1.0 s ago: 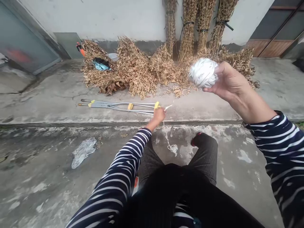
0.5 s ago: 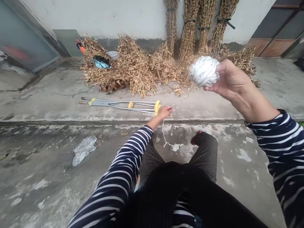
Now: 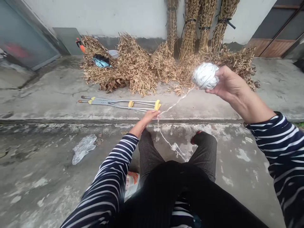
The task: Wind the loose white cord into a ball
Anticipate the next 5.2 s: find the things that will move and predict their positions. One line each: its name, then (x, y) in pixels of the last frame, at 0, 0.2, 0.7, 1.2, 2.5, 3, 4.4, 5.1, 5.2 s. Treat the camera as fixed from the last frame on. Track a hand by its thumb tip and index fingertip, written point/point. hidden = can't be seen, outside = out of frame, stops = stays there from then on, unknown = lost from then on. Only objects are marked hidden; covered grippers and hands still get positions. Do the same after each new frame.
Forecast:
ball of white cord: (206, 76) (201, 78) (196, 82) (197, 83) (199, 90) (190, 114) (191, 121) (203, 104) (199, 104)
left hand: (164, 112)/(163, 115) (180, 105)/(179, 101) (193, 101)/(190, 97) (189, 98)/(186, 104) (175, 112)/(176, 111) (185, 117)/(184, 120) unknown
right hand: (209, 72)/(205, 66) (203, 74)/(199, 69) (198, 78)/(194, 74) (199, 77)/(194, 73) (204, 90)/(197, 83) (196, 112)/(189, 107) (191, 126)/(187, 112) (206, 101)/(200, 93) (203, 101)/(197, 93)

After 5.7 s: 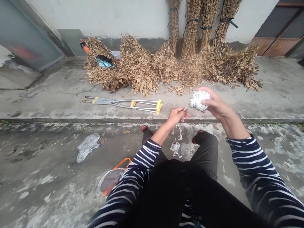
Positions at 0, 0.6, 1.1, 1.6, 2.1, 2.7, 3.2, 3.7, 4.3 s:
ball of white cord: (200, 101) (204, 91) (200, 92) (189, 85) (190, 80) (192, 82) (192, 82) (193, 86) (195, 83)
right hand: (200, 102)/(197, 91) (200, 94)/(204, 83) (200, 92)/(198, 83) (184, 97)/(178, 72) (187, 79)/(187, 76) (187, 81)/(189, 77) (189, 83)/(189, 78) (194, 87)/(189, 77) (192, 81)/(192, 77)

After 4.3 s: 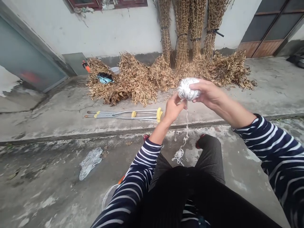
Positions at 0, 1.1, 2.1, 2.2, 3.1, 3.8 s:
ball of white cord: (189, 89) (193, 91) (196, 96) (195, 100) (185, 114) (199, 127)
left hand: (186, 100)/(185, 96) (189, 114)/(193, 115) (191, 124)/(191, 127) (191, 125)/(191, 129) (182, 109)/(187, 115) (181, 116)/(181, 113)
right hand: (186, 88)/(185, 84) (190, 91)/(191, 88) (190, 102)/(193, 88) (189, 107)/(190, 92) (185, 126)/(181, 113) (202, 129)/(191, 123)

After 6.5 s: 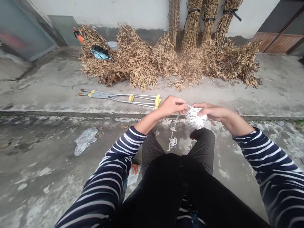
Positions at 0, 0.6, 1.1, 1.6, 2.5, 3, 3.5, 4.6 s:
ball of white cord: (196, 118) (200, 109) hidden hidden (203, 114) (200, 111) hidden (197, 122)
left hand: (186, 107)/(186, 110) (173, 114)/(168, 113) unknown
right hand: (195, 116)/(190, 112) (198, 114)/(196, 103) unknown

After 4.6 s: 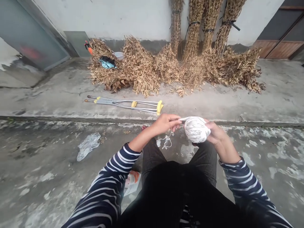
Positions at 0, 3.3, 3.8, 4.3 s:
ball of white cord: (197, 129) (218, 108) (203, 115) (202, 121)
left hand: (183, 122)/(181, 125) (173, 112)/(170, 117) (185, 115)/(188, 114) (186, 113)/(184, 118)
right hand: (200, 127)/(192, 120) (222, 103)/(214, 98) (207, 106)/(201, 102) (205, 115)/(196, 111)

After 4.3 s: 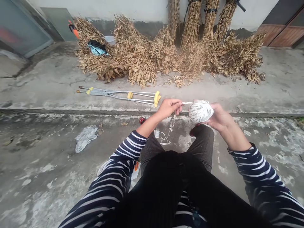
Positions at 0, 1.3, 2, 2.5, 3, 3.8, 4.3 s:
ball of white cord: (201, 111) (194, 93) (216, 52) outside (190, 74) (189, 91) (194, 87)
left hand: (185, 104)/(182, 109) (188, 112)/(187, 113) (183, 119)/(179, 123) (167, 106)/(167, 103) (193, 88)/(190, 84) (186, 104)/(185, 104) (178, 103)/(178, 103)
right hand: (205, 105)/(195, 102) (192, 94)/(195, 87) (204, 65)/(226, 41) (215, 23)/outside (185, 76)/(193, 66) (189, 87)/(188, 87) (192, 85)/(194, 83)

